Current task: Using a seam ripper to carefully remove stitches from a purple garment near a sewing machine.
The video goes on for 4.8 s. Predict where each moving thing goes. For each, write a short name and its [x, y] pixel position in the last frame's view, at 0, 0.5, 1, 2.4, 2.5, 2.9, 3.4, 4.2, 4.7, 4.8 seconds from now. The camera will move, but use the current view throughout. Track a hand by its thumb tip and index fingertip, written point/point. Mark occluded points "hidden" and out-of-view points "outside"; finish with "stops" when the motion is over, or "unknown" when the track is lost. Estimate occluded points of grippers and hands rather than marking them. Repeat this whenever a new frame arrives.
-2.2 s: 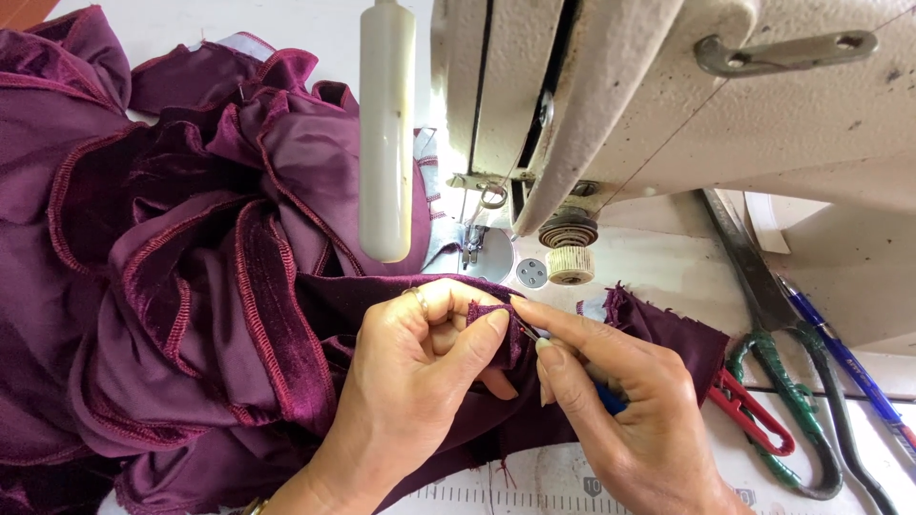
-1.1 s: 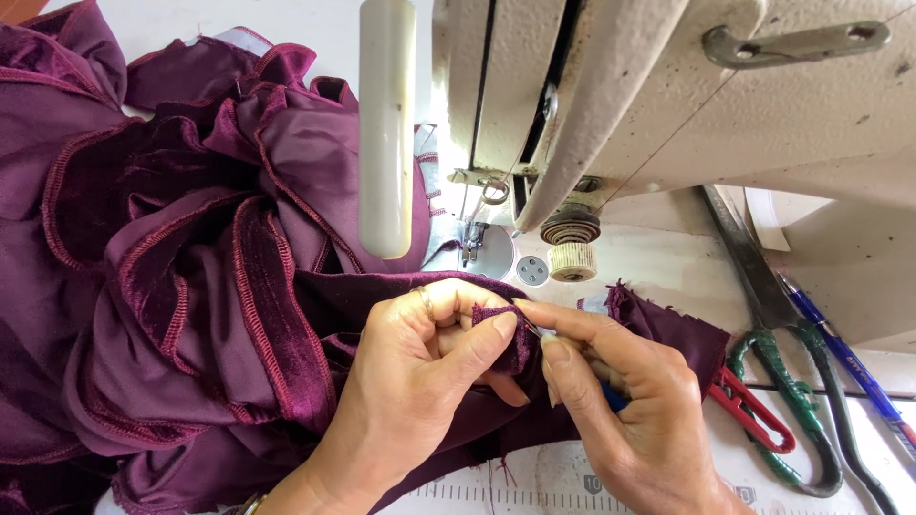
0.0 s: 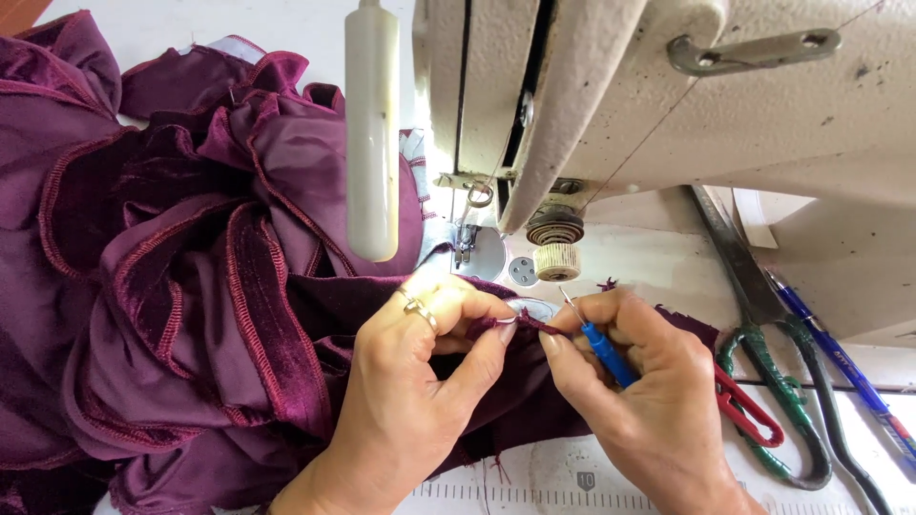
blue-handled seam ripper: [603, 348] [577, 364] [600, 349] [591, 375] [600, 379] [597, 377] [599, 378] [601, 381] [587, 381] [587, 381]
left hand: [506, 327]/[508, 320] [492, 318]/[506, 309] [496, 323]/[511, 302] [500, 323]/[499, 333] [498, 324]/[502, 332] [499, 326]/[507, 324] [499, 325]/[504, 324] [510, 331]/[512, 324] stops
right hand: [555, 343]/[559, 344] [524, 361]/[512, 325] [546, 338]/[534, 297] [557, 344]/[511, 320] [548, 344]/[512, 313] [544, 344]/[515, 305] [545, 343]/[513, 306] [550, 343]/[522, 309] [538, 352]/[518, 305] [538, 352]/[517, 308]

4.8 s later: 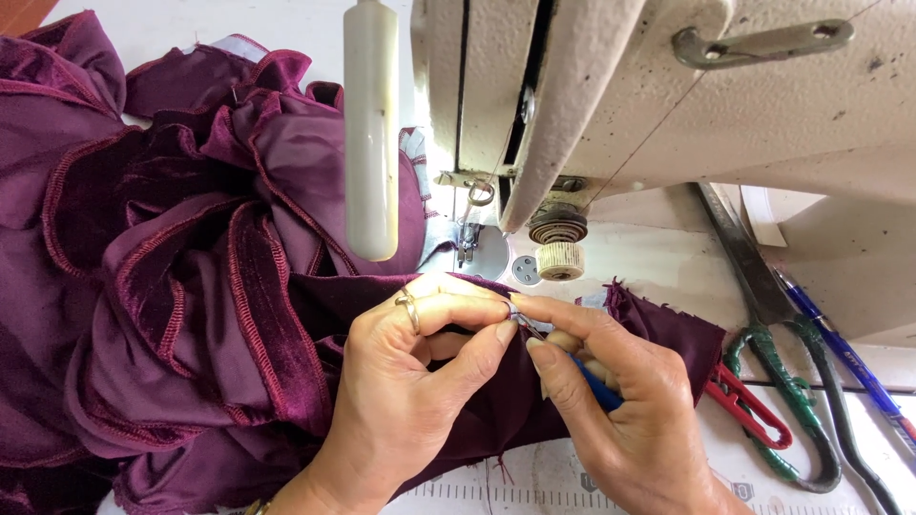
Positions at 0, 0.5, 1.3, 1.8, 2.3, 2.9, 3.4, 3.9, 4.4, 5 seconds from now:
blue-handled seam ripper: [590, 381] [591, 384] [594, 385] [604, 383] [621, 384] [594, 387] [593, 388] [604, 390] [598, 390] [595, 388]
left hand: [509, 327]/[514, 322] [507, 328]/[514, 320] [515, 334]/[520, 332] [524, 335]/[526, 343] [501, 322]/[502, 318] [492, 322]/[498, 328] [507, 332]/[503, 334] stops
right hand: [540, 352]/[519, 307] [541, 353]/[518, 306] [543, 349]/[525, 314] [552, 339]/[531, 339] [572, 332]/[545, 310] [542, 353]/[518, 322] [543, 356]/[521, 324] [549, 348]/[528, 328] [546, 356]/[536, 333] [536, 361]/[525, 340]

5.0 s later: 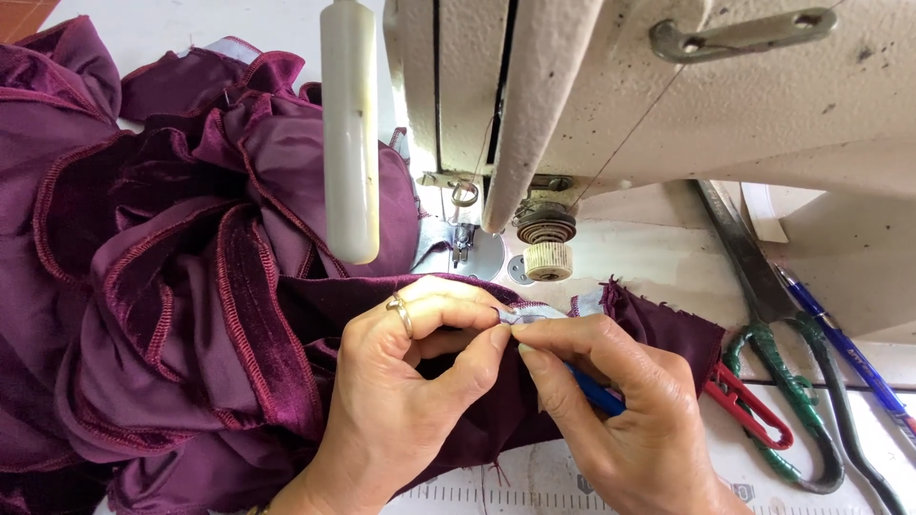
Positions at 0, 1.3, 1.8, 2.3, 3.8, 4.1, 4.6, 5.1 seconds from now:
blue-handled seam ripper: [590, 386] [595, 388] [591, 386] [609, 383] [588, 387] [594, 390] stops
right hand: [530, 359]/[519, 338] [539, 355]/[512, 310] [534, 356]/[516, 314] [560, 341]/[532, 314] [540, 353]/[525, 318] [548, 352]/[527, 319] [542, 351]/[519, 317] [541, 354]/[519, 314]

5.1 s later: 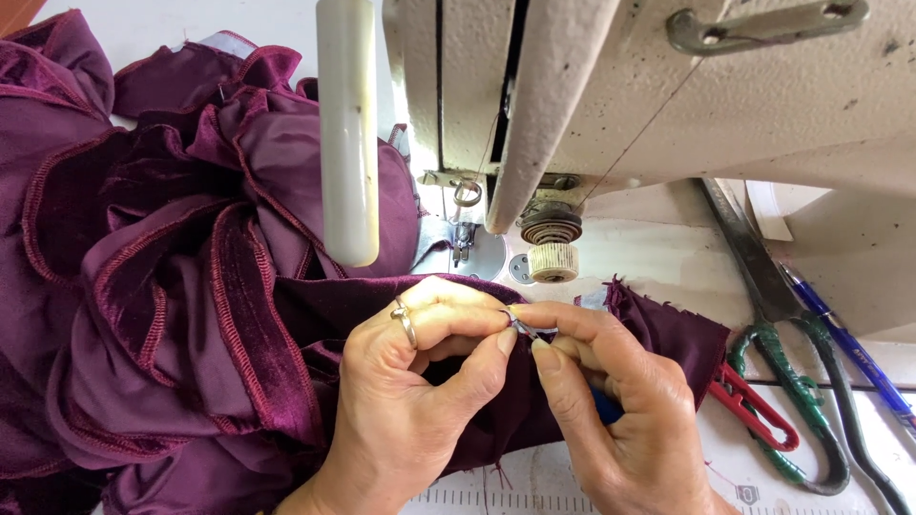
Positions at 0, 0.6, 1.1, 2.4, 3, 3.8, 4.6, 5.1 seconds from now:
blue-handled seam ripper: [600, 396] [598, 396] [592, 394] [635, 371] [614, 331] [650, 325] [607, 339] [585, 361]
left hand: [509, 333]/[511, 341] [513, 332]/[514, 341] [506, 329]/[509, 344] [510, 330]/[512, 335] [518, 337]/[525, 341] [509, 332]/[517, 337] [516, 334]/[523, 342] [485, 313]/[488, 316]
right hand: [544, 356]/[521, 315] [548, 353]/[524, 316] [546, 354]/[526, 319] [596, 316]/[562, 319] [571, 320]/[559, 292] [605, 303]/[601, 326] [558, 326]/[568, 342] [527, 373]/[534, 389]

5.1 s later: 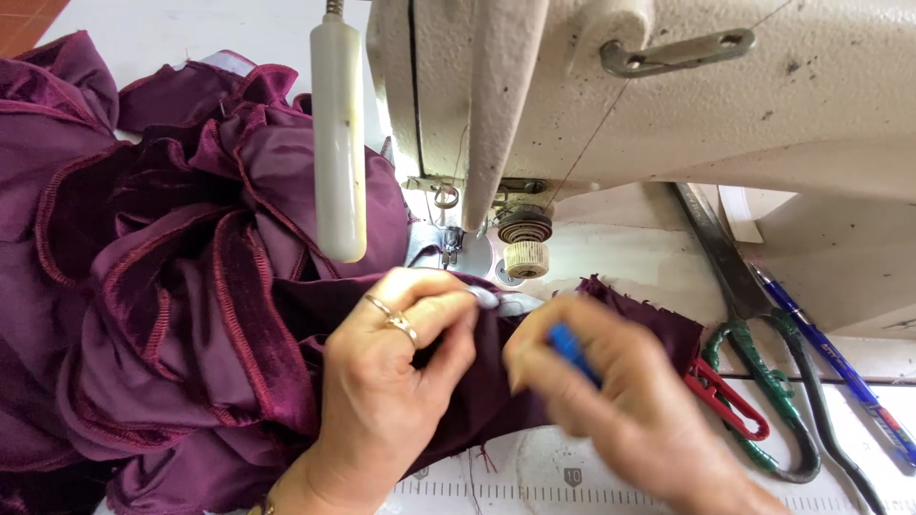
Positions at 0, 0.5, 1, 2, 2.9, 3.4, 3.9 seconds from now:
blue-handled seam ripper: [568, 348] [579, 333] [580, 335] [570, 379] [570, 372] stops
left hand: [473, 303]/[476, 306] [509, 334]/[514, 331] [492, 318]/[497, 325] [477, 310]/[468, 345] [477, 309]/[465, 352] [479, 313]/[474, 348] [480, 312]/[473, 351]
right hand: [514, 360]/[522, 376] [529, 324]/[543, 344] [523, 329]/[517, 322] [519, 355]/[478, 315] [519, 343]/[490, 304] stops

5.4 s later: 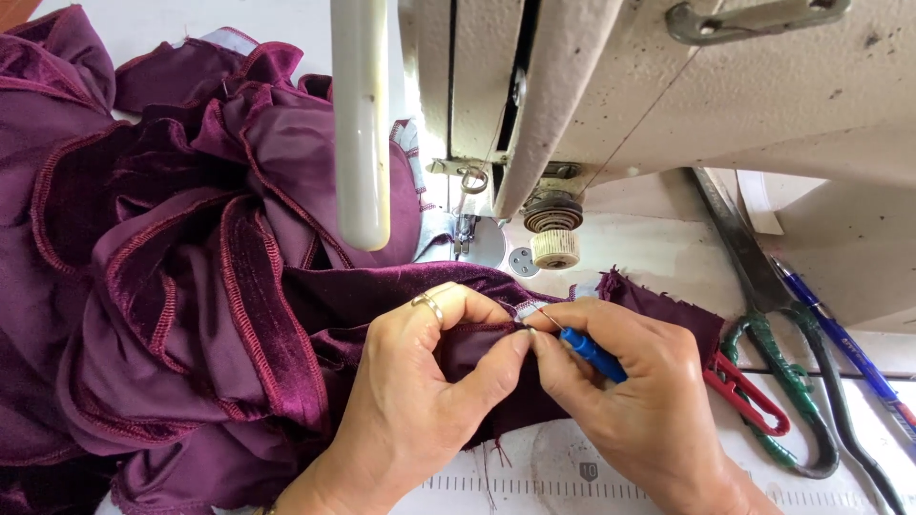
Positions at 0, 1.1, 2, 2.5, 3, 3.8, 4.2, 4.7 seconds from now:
blue-handled seam ripper: [585, 349] [580, 370] [588, 346] [587, 342] [590, 340] [575, 353] [593, 350] [561, 328]
left hand: [523, 335]/[506, 345] [483, 300]/[495, 336] [506, 318]/[510, 313] [514, 328]/[498, 339] [505, 312]/[517, 292] [512, 328]/[502, 344] [516, 327]/[506, 346] [526, 344]/[526, 354]
right hand: [538, 338]/[534, 327] [530, 341]/[503, 289] [531, 342]/[532, 325] [534, 332]/[524, 319] [547, 333]/[545, 330] [538, 330]/[535, 333] [556, 340]/[519, 317] [531, 331]/[575, 390]

